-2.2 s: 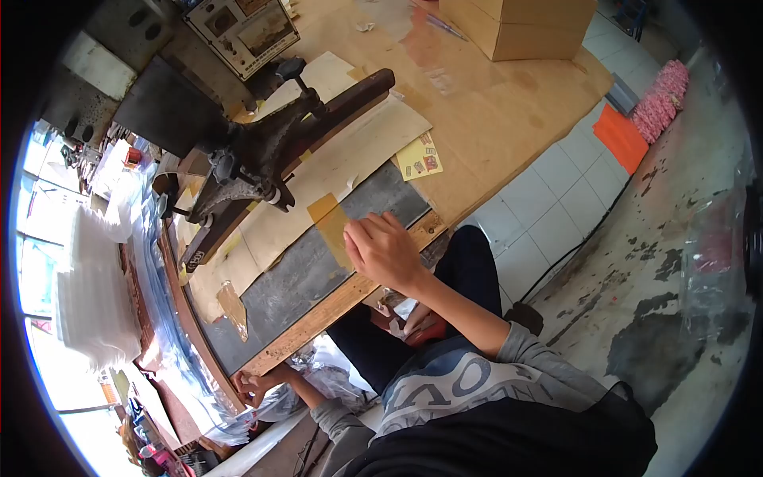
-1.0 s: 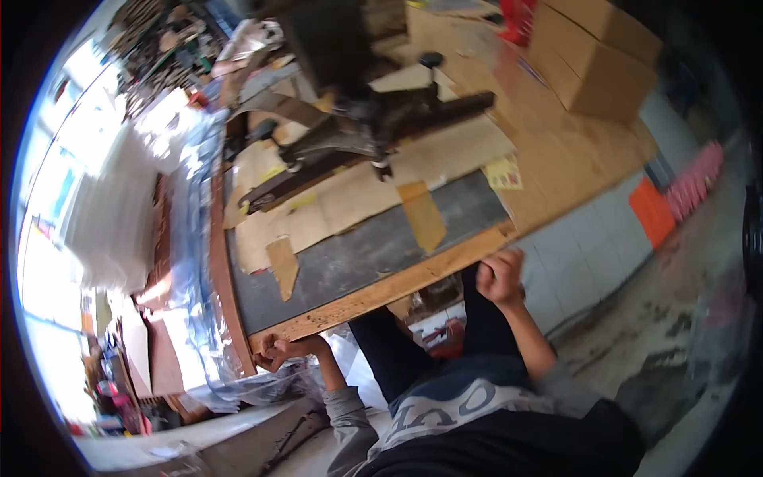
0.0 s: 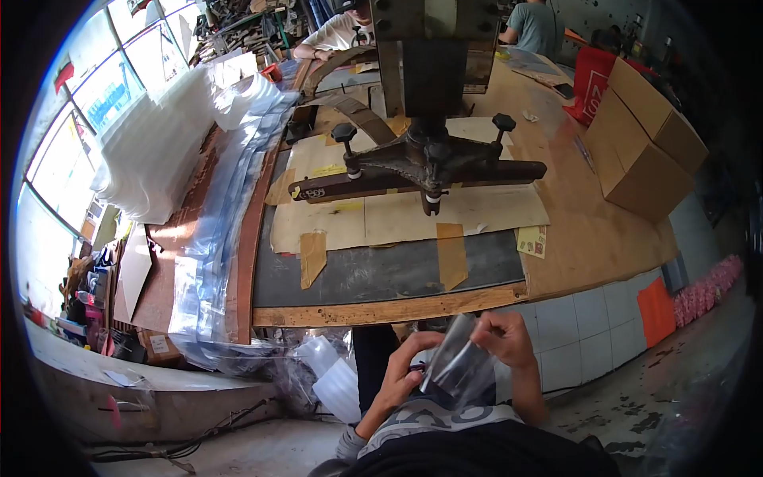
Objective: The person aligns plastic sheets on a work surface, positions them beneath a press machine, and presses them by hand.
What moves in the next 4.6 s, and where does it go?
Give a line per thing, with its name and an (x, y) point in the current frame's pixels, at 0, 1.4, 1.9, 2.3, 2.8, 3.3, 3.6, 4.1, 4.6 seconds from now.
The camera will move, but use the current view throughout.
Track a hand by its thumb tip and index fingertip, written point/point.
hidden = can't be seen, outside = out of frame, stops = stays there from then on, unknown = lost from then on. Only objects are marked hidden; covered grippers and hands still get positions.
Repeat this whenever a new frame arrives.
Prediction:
clear plastic sheet: (458, 364) (396, 282) (381, 282) (389, 290) (403, 289) (453, 324) (452, 318) (451, 314) (452, 323)
left hand: (422, 375)/(426, 335) (291, 220)/(291, 207) (236, 262)/(232, 251) (285, 275)/(282, 254) (331, 301)/(332, 288) (401, 299)/(416, 281) (430, 302)/(435, 280) (420, 282)/(428, 255) (445, 296)/(410, 241)
right hand: (469, 335)/(478, 341) (529, 314)/(533, 300) (495, 289)/(484, 266) (496, 283)/(494, 275) (506, 279)/(507, 275) (493, 307)/(488, 276) (497, 301)/(491, 294) (480, 330)/(469, 277) (483, 288)/(473, 281)

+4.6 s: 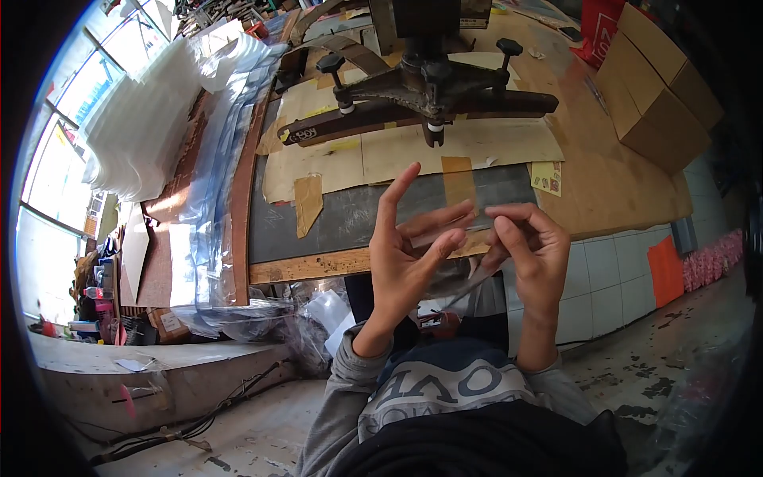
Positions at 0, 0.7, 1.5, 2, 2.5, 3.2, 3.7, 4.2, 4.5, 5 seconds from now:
clear plastic sheet: (465, 262) (360, 279) (434, 252) (435, 247) (442, 250) (446, 244) (445, 239) (445, 238) (445, 237) (433, 220)
left hand: (455, 229)/(410, 167) (305, 221)/(257, 186) (433, 227)/(426, 193) (430, 197)/(420, 163) (432, 192)/(420, 155) (439, 181)/(426, 143) (434, 174)/(420, 140) (428, 170)/(416, 141) (423, 168)/(413, 137) (420, 167)/(412, 134)
right hand: (500, 220)/(487, 212) (401, 201)/(382, 202) (455, 166)/(469, 165) (427, 192)/(447, 164) (433, 190)/(446, 167) (442, 177)/(450, 161) (449, 172)/(450, 154) (448, 170)/(449, 153) (445, 172)/(450, 156) (435, 168)/(451, 142)

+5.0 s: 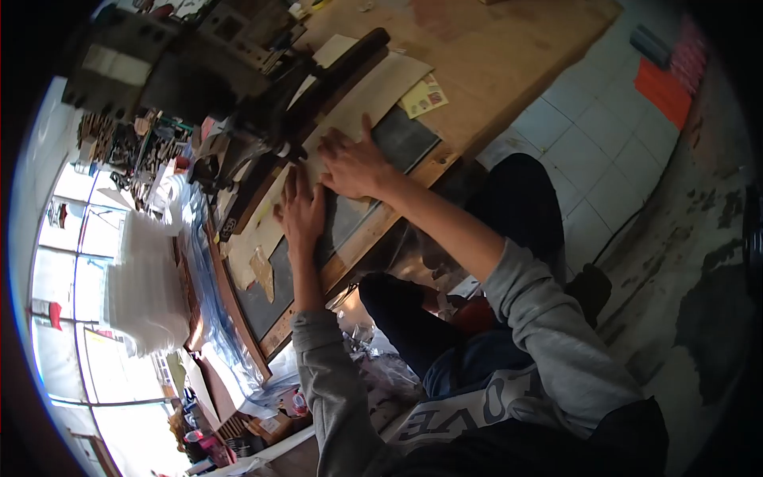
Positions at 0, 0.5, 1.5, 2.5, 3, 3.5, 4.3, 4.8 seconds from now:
left hand: (317, 184)/(296, 165) (317, 184)/(297, 164) (305, 337)/(270, 291) unknown
right hand: (325, 176)/(325, 145) (324, 175)/(323, 145) (340, 171)/(324, 140) unknown

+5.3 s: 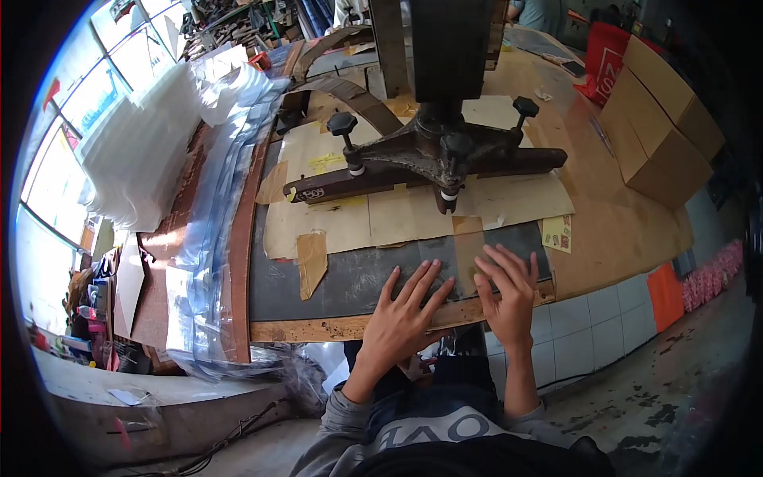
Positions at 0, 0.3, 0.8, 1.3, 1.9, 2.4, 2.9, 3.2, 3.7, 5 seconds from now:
clear plastic sheet: (463, 304) (462, 313) (459, 321) (458, 320) (459, 320) (460, 319) (460, 320) (460, 320) (460, 320) (455, 337)
left hand: (445, 333)/(452, 279) (430, 327)/(451, 291) (425, 321)/(440, 301) (428, 318)/(441, 301) (429, 320)/(440, 302) (430, 322)/(438, 313) (430, 321)/(439, 313) (430, 321)/(439, 314) (429, 322)/(438, 315) (432, 334)/(442, 320)
right hand: (475, 278)/(480, 262) (485, 287)/(483, 283) (484, 310)/(481, 289) (479, 318)/(481, 290) (481, 319)/(481, 290) (481, 320)/(482, 290) (480, 320)/(481, 290) (480, 320)/(481, 290) (481, 321)/(481, 290) (464, 332)/(469, 325)

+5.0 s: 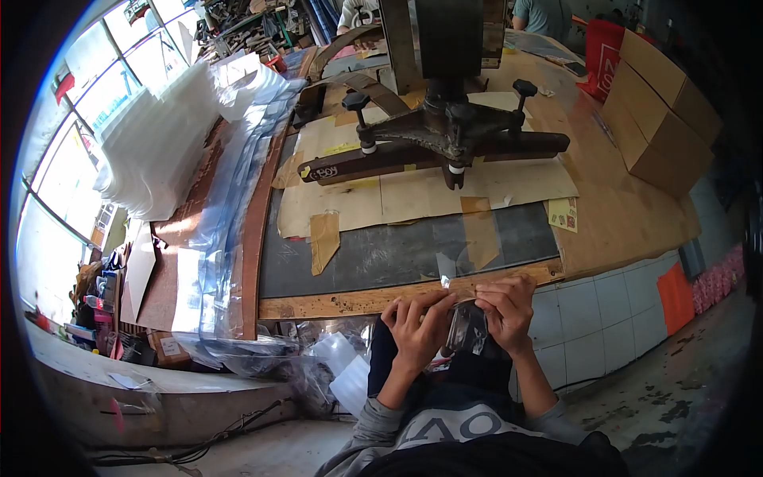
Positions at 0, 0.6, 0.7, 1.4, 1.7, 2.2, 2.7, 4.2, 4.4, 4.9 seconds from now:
clear plastic sheet: (465, 310) (469, 287) (468, 280) (467, 270) (466, 268) (468, 268) (477, 272) (471, 278) (471, 282) (462, 270)
left hand: (441, 310)/(452, 292) (449, 328)/(458, 311) (450, 329)/(458, 309) (460, 308)/(456, 250) (458, 306)/(454, 250) (458, 307)/(455, 254) (458, 307)/(457, 248) (466, 296)/(448, 255) (444, 286)/(451, 254) (423, 246)/(435, 232)
right hand: (474, 303)/(480, 297) (492, 247)/(493, 231) (486, 231)/(486, 208) (486, 229)/(490, 222) (492, 228)/(492, 225) (509, 253)/(487, 235) (511, 259)/(505, 237) (499, 271)/(499, 249) (510, 274)/(500, 249) (490, 259)/(487, 244)

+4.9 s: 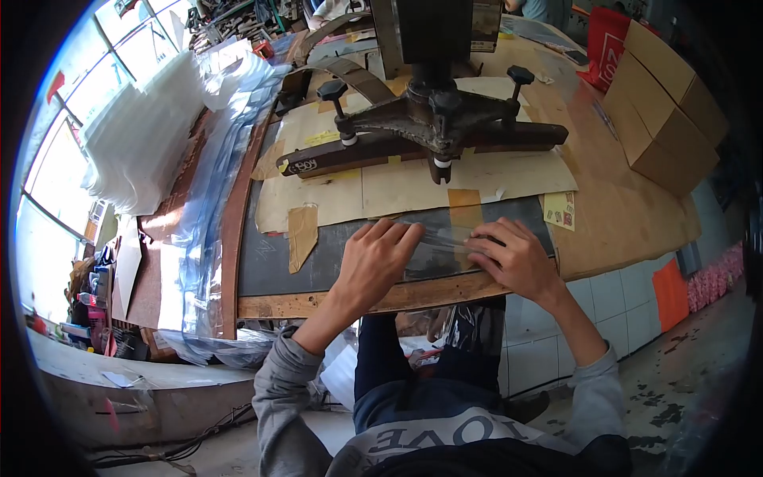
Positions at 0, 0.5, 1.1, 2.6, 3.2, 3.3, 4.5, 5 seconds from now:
clear plastic sheet: (447, 272) (438, 234) (439, 224) (441, 223) (442, 224) (442, 224) (433, 220) (432, 222)
left hand: (404, 246)/(417, 230) (397, 224)/(412, 202) (402, 211)/(417, 185) (407, 214)/(429, 186) (411, 219)/(433, 192) (410, 218)/(431, 191) (405, 207)/(422, 184) (404, 214)/(419, 186)
right hand: (478, 260)/(475, 244) (485, 197)/(475, 191) (467, 212)/(462, 187) (469, 212)/(467, 191) (469, 210)/(469, 193) (469, 209)/(470, 192) (467, 213)/(459, 192) (469, 210)/(462, 195)

